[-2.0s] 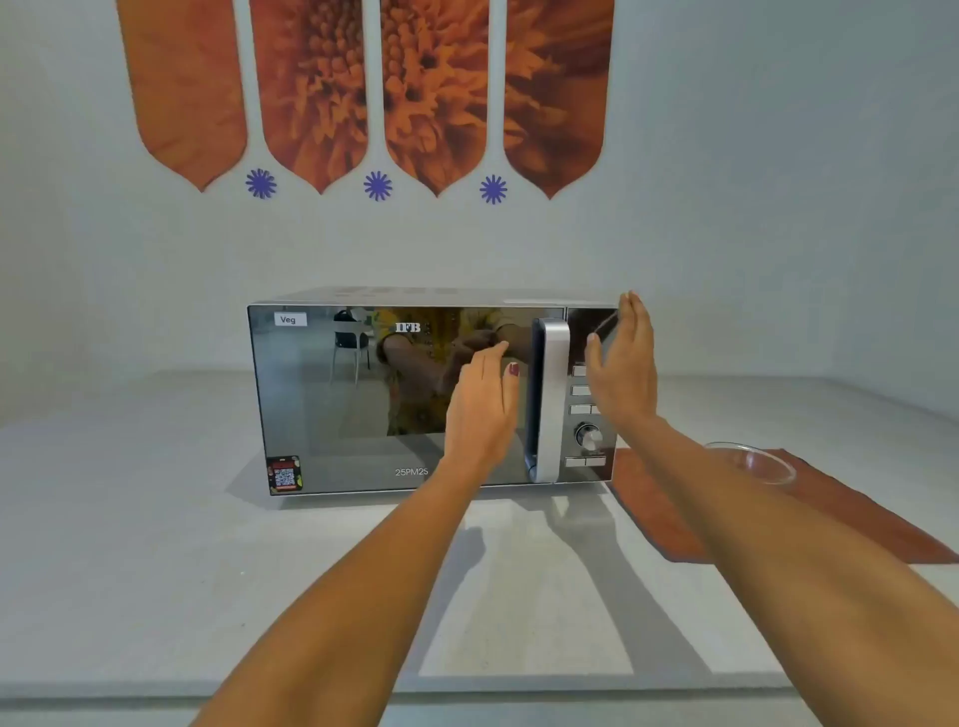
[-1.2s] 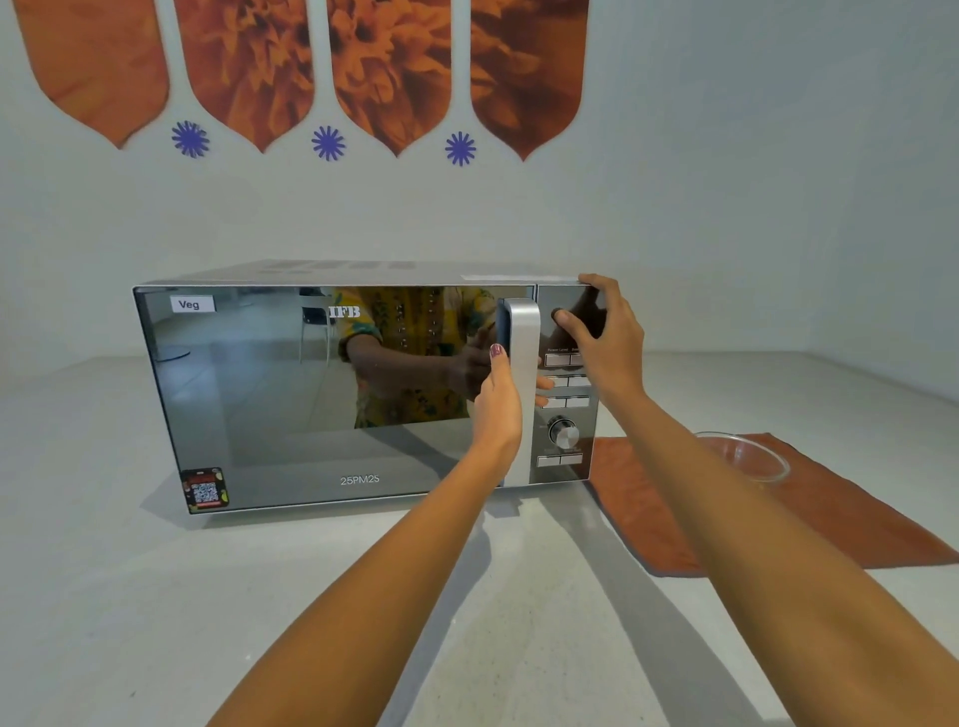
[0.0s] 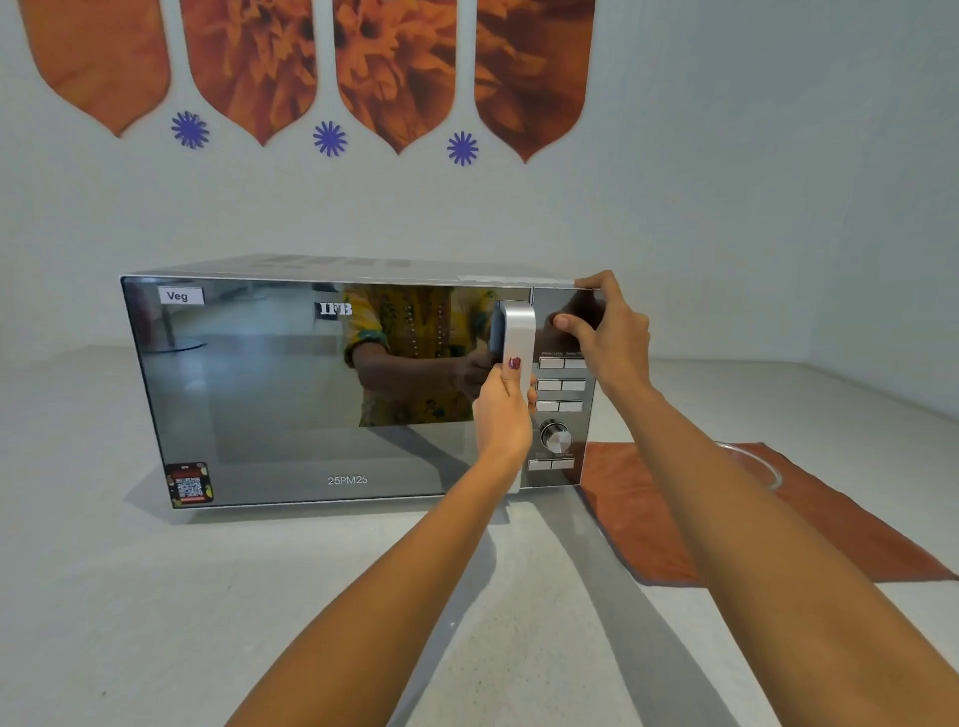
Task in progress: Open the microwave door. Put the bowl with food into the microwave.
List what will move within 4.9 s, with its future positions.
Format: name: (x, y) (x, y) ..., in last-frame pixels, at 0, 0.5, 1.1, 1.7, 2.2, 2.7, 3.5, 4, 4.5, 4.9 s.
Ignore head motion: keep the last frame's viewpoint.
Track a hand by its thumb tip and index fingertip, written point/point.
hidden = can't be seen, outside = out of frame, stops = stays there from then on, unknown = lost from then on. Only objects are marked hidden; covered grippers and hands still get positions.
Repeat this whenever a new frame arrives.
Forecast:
mirrored microwave door with silver handle: (336, 390) (327, 416) (288, 463) (140, 578) outside outside outside stops
left hand: (514, 357)/(519, 366) (505, 395)/(537, 424) (383, 470)/(414, 490) outside unknown
right hand: (559, 313)/(581, 285) (573, 339)/(586, 289) (496, 356)/(456, 295) (124, 446)/outside outside outside outside (213, 476)/(234, 421) (650, 495)/(657, 458) (776, 514)/(791, 484)

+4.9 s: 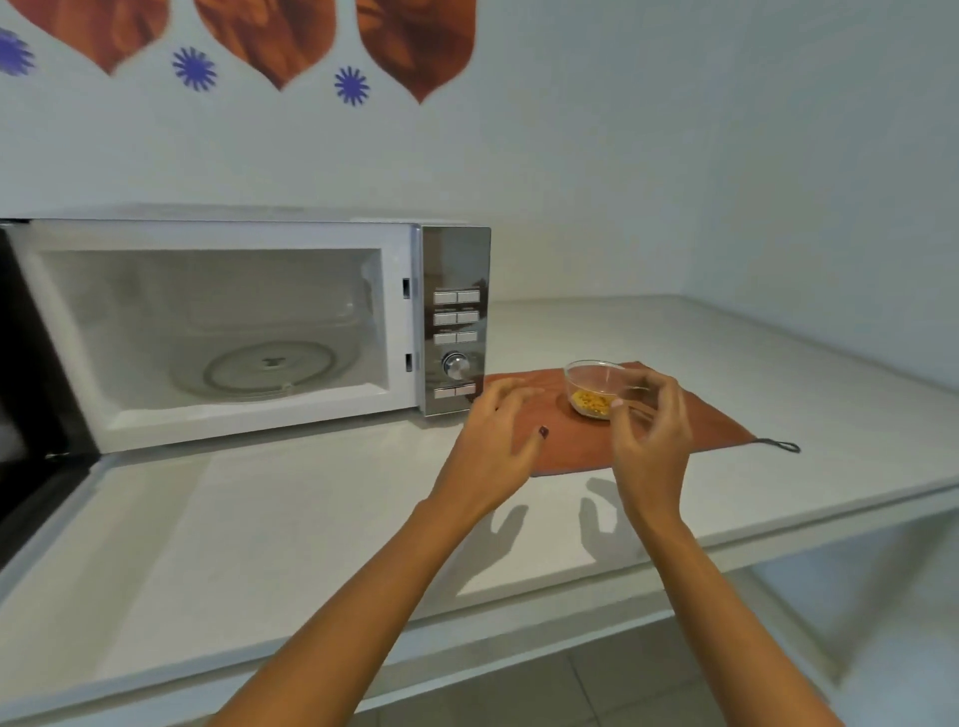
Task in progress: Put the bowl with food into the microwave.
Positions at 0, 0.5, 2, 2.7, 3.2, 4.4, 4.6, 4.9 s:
clear glass bowl with yellow food: (598, 390) (598, 390) (598, 383) (520, 383) (355, 385) (260, 333) stops
left hand: (541, 426)/(542, 388) (576, 382)/(558, 349) (604, 407)/(569, 360) (530, 420)/(489, 352) (374, 417)/(332, 347) (266, 348)/(234, 316) stops
right hand: (619, 399)/(627, 374) (623, 388)/(649, 347) (601, 410)/(615, 369) (523, 429)/(540, 367) (363, 426)/(388, 363) (265, 351)/(283, 316) stops

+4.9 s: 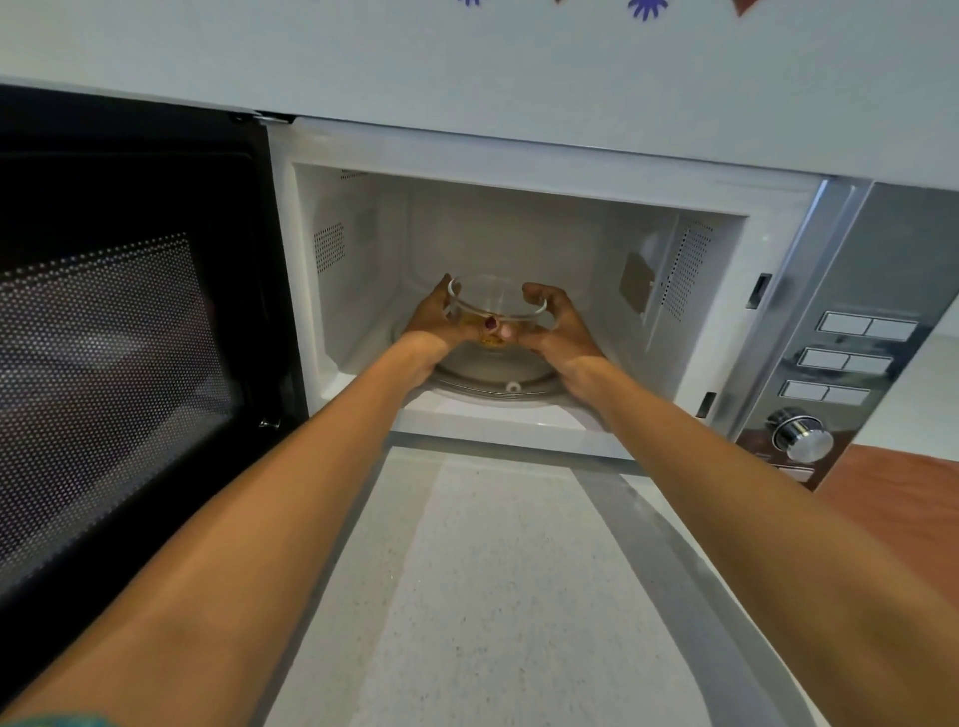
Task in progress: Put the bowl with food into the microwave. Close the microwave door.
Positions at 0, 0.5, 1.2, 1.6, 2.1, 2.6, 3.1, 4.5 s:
mirrored microwave door with silver handle: (123, 372) (123, 372) (123, 372) (123, 372) (123, 372) (123, 372) (123, 372) (172, 420)
left hand: (501, 326)/(467, 282) (498, 325)/(448, 282) (458, 259)/(451, 288) (439, 260)/(454, 289) (447, 256)/(445, 272) (470, 274)/(493, 268) (402, 386)/(437, 372) unknown
right hand: (496, 329)/(524, 289) (497, 329)/(524, 290) (551, 267)/(526, 297) (562, 268)/(524, 292) (566, 268)/(558, 271) (589, 273)/(556, 286) (583, 315)/(494, 350) unknown

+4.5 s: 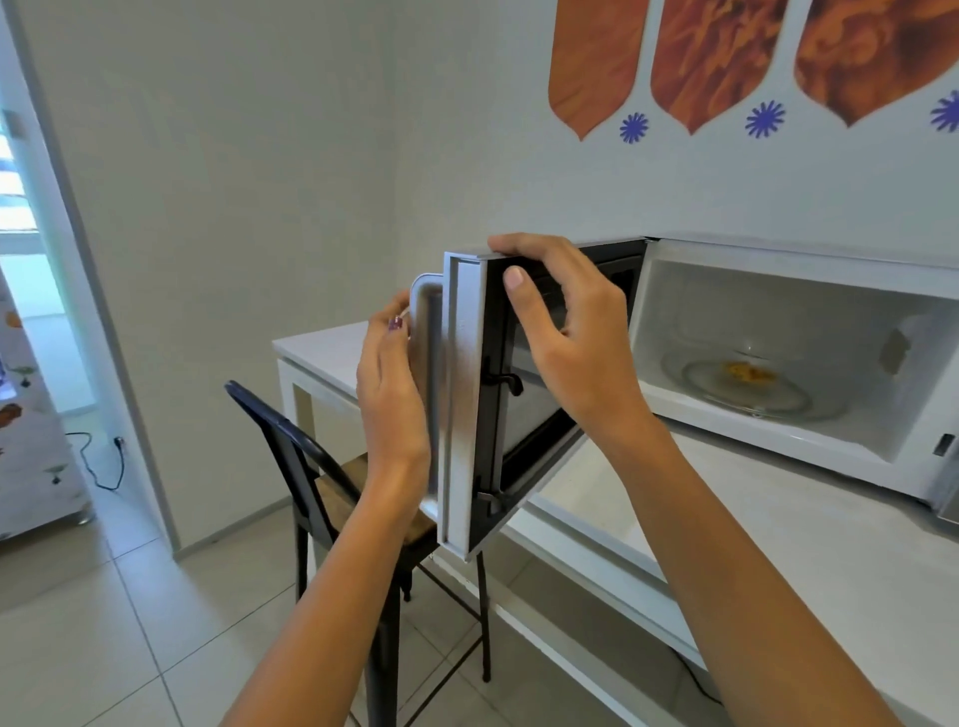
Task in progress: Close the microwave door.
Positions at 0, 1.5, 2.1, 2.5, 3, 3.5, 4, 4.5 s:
mirrored microwave door with silver handle: (539, 382) (740, 374) (751, 358) (740, 352) (742, 351) (744, 349) (745, 347) (758, 348)
left hand: (395, 319)/(419, 285) (867, 464)/(883, 385) (885, 371)/(880, 315) (880, 369)/(873, 314) (881, 366)/(876, 313) (882, 364)/(874, 312) (877, 363)/(875, 311) (864, 379)/(844, 321)
right hand: (516, 267)/(502, 245) outside outside outside outside outside outside outside

